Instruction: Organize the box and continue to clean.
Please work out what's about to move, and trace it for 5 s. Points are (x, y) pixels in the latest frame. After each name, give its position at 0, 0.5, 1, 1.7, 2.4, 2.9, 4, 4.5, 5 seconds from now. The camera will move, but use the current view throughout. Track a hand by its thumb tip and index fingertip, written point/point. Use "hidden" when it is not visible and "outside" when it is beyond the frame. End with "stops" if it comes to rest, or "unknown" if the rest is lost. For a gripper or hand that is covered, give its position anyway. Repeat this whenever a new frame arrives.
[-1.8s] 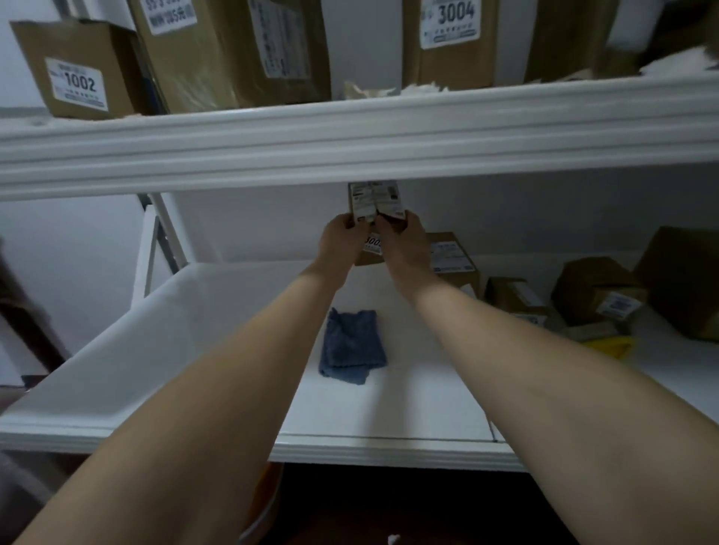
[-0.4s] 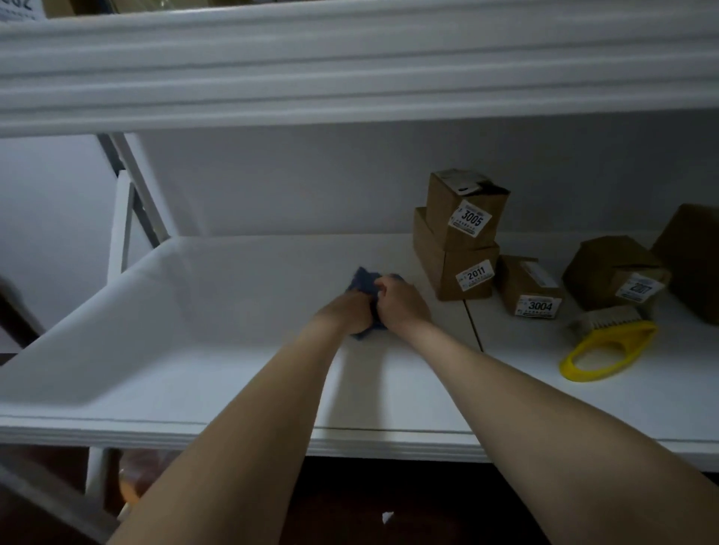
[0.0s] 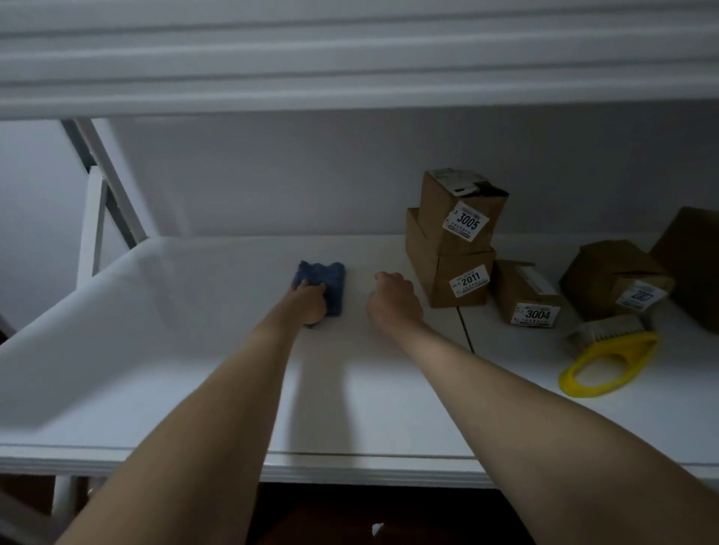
blue cleaning cloth: (321, 288) (349, 265) (357, 264) (296, 325) (239, 344) (392, 373) (357, 270) (364, 253) (265, 250)
left hand: (315, 309)/(313, 292) (350, 279)/(351, 267) (376, 287)/(369, 267) (290, 355)/(300, 309) (254, 377)/(236, 334) (370, 367)/(371, 350) (343, 287)/(343, 282) (360, 275)/(361, 268) (278, 259)/(275, 262)
right hand: (380, 290)/(378, 278) (377, 271)/(375, 265) (375, 259)/(374, 258) (367, 289)/(363, 294) (370, 305)/(368, 306) (370, 301)/(364, 311) (358, 285)/(362, 287) (370, 272)/(374, 262) (350, 277)/(344, 259)

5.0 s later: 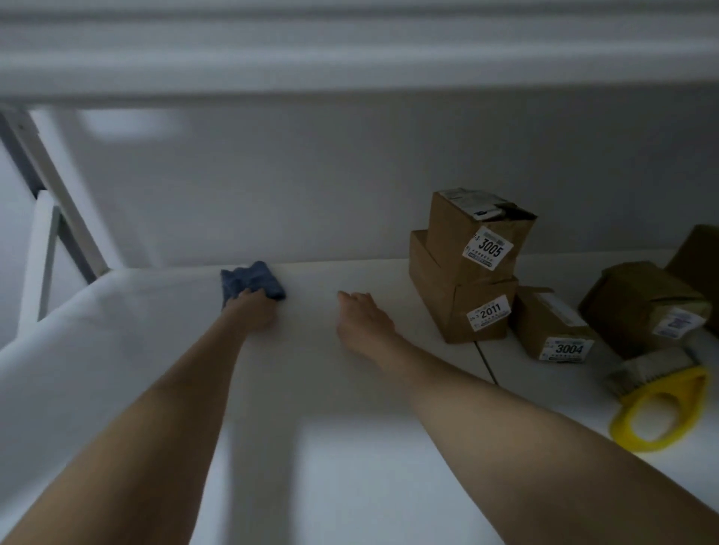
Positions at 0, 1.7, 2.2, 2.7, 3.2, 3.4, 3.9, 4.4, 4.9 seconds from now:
blue cleaning cloth: (252, 283) (149, 294) (68, 351) (160, 340) (153, 350) (69, 373) (340, 353) (111, 389) outside
left hand: (266, 292)/(262, 295) (154, 297)/(165, 295) (63, 375)/(65, 354) (166, 357)/(174, 342) (165, 370)/(176, 340) (76, 411)/(92, 359) (348, 384)/(339, 372) (136, 423)/(141, 379) (10, 465)/(0, 410)
right hand: (352, 312)/(342, 290) (237, 330)/(238, 313) (198, 348)/(203, 335) (255, 338)/(263, 326) (255, 343)/(264, 334) (247, 349)/(253, 338) (356, 325)/(360, 315) (280, 362)/(277, 348) (239, 365)/(232, 353)

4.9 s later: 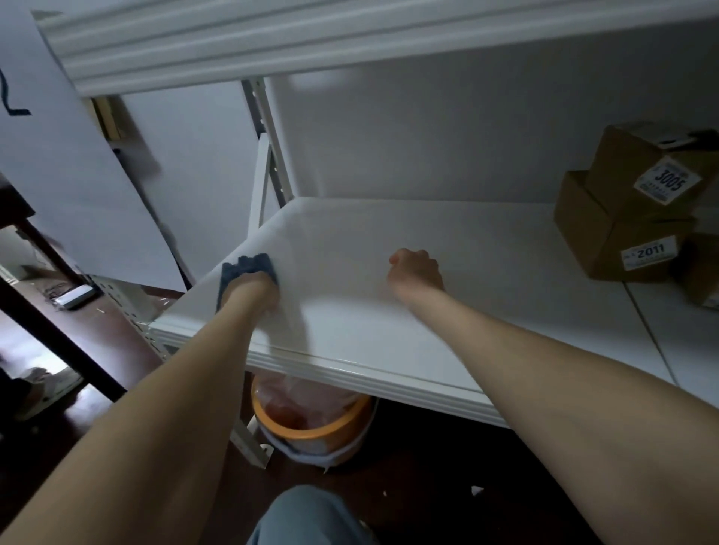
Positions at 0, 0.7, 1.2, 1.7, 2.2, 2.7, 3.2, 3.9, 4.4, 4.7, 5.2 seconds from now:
blue cleaning cloth: (246, 275) (483, 315) (330, 283) (523, 319) (308, 286) (215, 288) (297, 294) (627, 327) (634, 298) (676, 372) (674, 378)
left hand: (267, 302)/(259, 271) (485, 324)/(472, 297) (345, 315)/(337, 280) (522, 331)/(511, 316) (338, 305)/(323, 284) (244, 301)/(229, 285) (315, 314)/(305, 304) (670, 361)/(646, 333) (660, 322)/(641, 310) (637, 366)/(663, 363) (645, 382)/(665, 368)
right hand: (404, 265)/(395, 258) (482, 266)/(483, 269) (468, 272)/(467, 267) (519, 259)/(517, 263) (350, 287)/(351, 293) (311, 289)/(304, 279) (396, 281)/(391, 275) (660, 282)/(634, 283) (643, 320)/(651, 309) (687, 381)/(699, 363) (685, 383)/(694, 372)

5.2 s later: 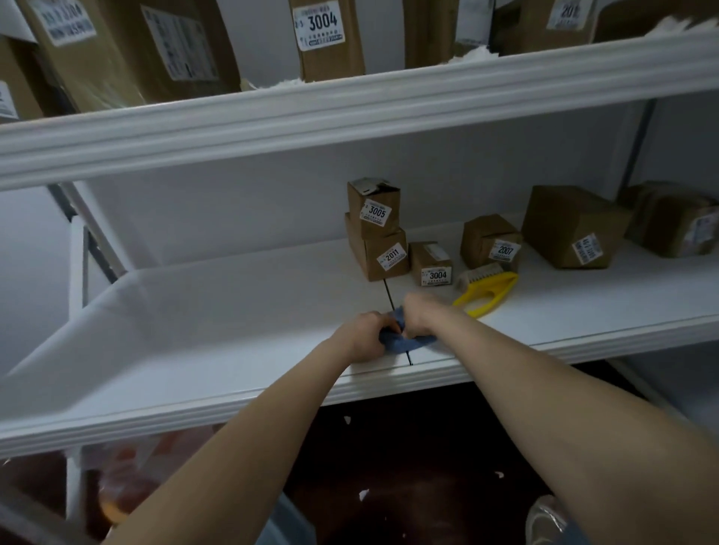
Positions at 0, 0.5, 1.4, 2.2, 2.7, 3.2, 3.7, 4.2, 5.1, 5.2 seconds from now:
blue cleaning cloth: (401, 334) (378, 296) (340, 321) (303, 299) (264, 289) (307, 259) (349, 273) (379, 325) (365, 343) (365, 343)
left hand: (383, 341)/(398, 329) (378, 302)/(381, 281) (323, 304)/(328, 302) (308, 307)/(303, 301) (272, 297)/(269, 286) (309, 267)/(309, 261) (346, 286)/(349, 286) (359, 345)/(378, 341) (353, 289)/(360, 287) (351, 252)/(348, 247)
right hand: (407, 335)/(413, 326) (386, 295)/(389, 290) (388, 289)/(389, 294) (378, 285)/(372, 273) (347, 284)/(338, 272) (339, 274)/(331, 266) (359, 276)/(357, 277) (394, 288)/(391, 282) (379, 265)/(389, 269) (386, 221)/(398, 230)

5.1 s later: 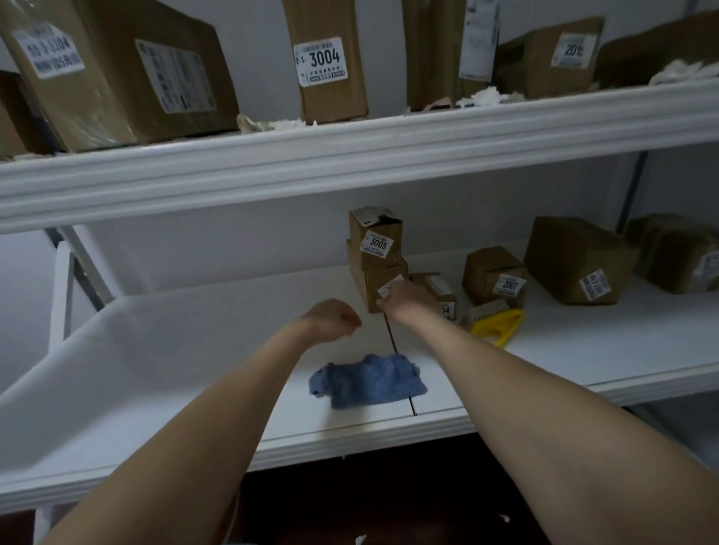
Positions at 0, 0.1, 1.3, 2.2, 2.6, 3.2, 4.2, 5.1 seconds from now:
blue cleaning cloth: (370, 381) (370, 381) (370, 381) (370, 381) (370, 381) (380, 376) (480, 347) (618, 346)
small cardboard box labeled 3005: (375, 236) (375, 236) (278, 269) (326, 279) (324, 300) (318, 301) stops
long cardboard box labeled 2011: (377, 280) (377, 280) (290, 326) (232, 318) stops
yellow scrub brush: (495, 324) (495, 324) (495, 324) (495, 324) (495, 324) (495, 324) (526, 312) (523, 323)
left hand: (353, 326)/(360, 323) (351, 286)/(347, 280) (254, 276)/(269, 291) (305, 305)/(309, 300) (308, 319)/(303, 317) (373, 385)/(370, 373) (480, 346)/(472, 338) (475, 307)/(468, 317)
right hand: (380, 300)/(389, 304) (387, 255)/(400, 263) (292, 255)/(285, 284) (332, 288)/(341, 292) (329, 320)/(337, 325) (384, 313)/(381, 312) (538, 311)/(541, 312) (534, 328)/(536, 337)

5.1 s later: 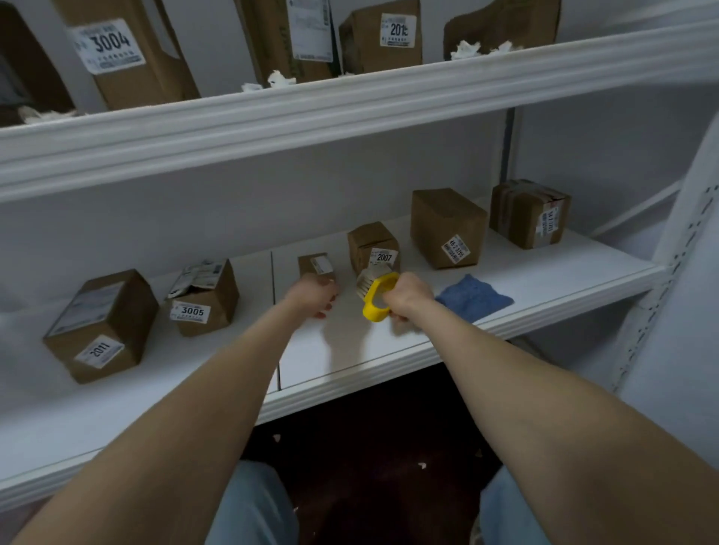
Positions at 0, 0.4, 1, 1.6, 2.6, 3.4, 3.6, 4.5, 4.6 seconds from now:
blue cleaning cloth: (473, 300) (473, 300) (459, 293) (563, 264) (461, 287) (337, 319) (269, 337) (335, 322) (324, 327)
yellow scrub brush: (379, 292) (335, 315) (323, 308) (323, 308) (323, 308) (267, 302) (238, 305) (281, 333) (282, 334)
left hand: (338, 283)/(336, 293) (336, 312)/(331, 302) (378, 293)/(390, 277) (531, 283)/(528, 277) (401, 268)/(411, 266) (265, 300)/(251, 295) (239, 300)/(225, 299) (284, 326)/(266, 338) (284, 327)/(267, 337)
right hand: (391, 296)/(391, 304) (355, 307)/(354, 320) (420, 308)/(434, 293) (533, 273)/(547, 262) (449, 307)/(450, 296) (336, 324)/(342, 309) (261, 341)/(266, 329) (331, 323)/(340, 319) (320, 328)/(318, 323)

